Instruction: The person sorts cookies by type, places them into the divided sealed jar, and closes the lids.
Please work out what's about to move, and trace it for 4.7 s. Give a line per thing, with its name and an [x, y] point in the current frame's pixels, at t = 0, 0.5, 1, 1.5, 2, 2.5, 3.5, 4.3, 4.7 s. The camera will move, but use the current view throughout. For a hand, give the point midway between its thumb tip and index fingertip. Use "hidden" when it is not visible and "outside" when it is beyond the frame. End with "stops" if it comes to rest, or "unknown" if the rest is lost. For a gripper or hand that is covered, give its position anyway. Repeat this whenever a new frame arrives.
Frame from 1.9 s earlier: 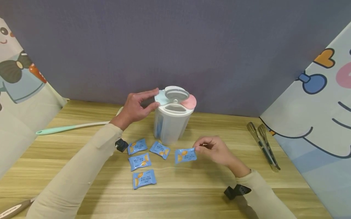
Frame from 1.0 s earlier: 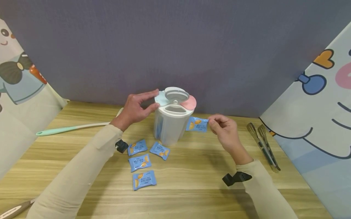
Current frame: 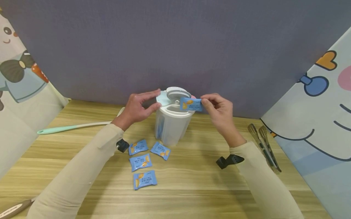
right hand: [205, 99] [197, 98] [193, 98] [191, 99] [186, 120] [178, 140] [169, 152] stops

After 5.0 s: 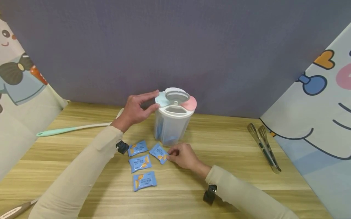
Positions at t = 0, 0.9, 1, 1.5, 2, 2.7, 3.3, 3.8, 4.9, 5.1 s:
blue cookie packet: hidden [164, 156] [166, 157] [169, 159] [172, 157] [187, 121] [188, 101] [178, 102] [176, 106] [175, 107]

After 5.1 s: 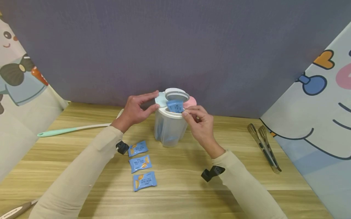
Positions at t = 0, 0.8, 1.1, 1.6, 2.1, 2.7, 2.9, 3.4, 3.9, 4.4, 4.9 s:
right hand: [186, 113] [193, 101] [192, 97] [190, 100] [191, 108] [191, 110] [191, 110] [189, 110] [188, 111] [192, 107] [193, 101]

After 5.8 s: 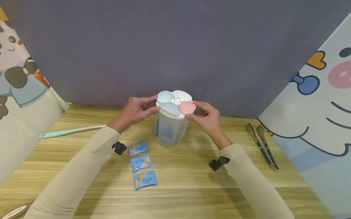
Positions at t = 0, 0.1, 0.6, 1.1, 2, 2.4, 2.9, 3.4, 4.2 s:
right hand: [191, 110] [190, 111] [187, 115] [192, 102] [186, 110] [186, 109] [188, 113] [186, 115] [186, 111]

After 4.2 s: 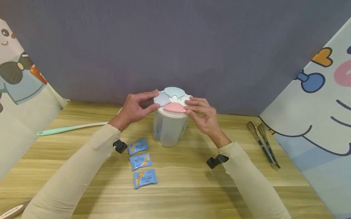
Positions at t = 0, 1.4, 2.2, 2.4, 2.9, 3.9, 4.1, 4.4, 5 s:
right hand: [188, 110] [190, 95] [191, 98] [191, 98] [196, 100] [153, 163] [151, 167] [150, 172] [151, 176]

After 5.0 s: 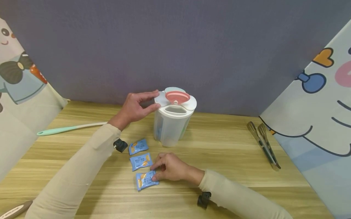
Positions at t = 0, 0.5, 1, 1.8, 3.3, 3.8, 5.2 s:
blue cookie packet: [148, 180] [150, 180] [153, 179] [170, 164] [189, 104] [185, 106] hidden
right hand: [152, 177] [155, 177] [159, 176] [178, 160] [199, 99] [193, 99] [185, 103]

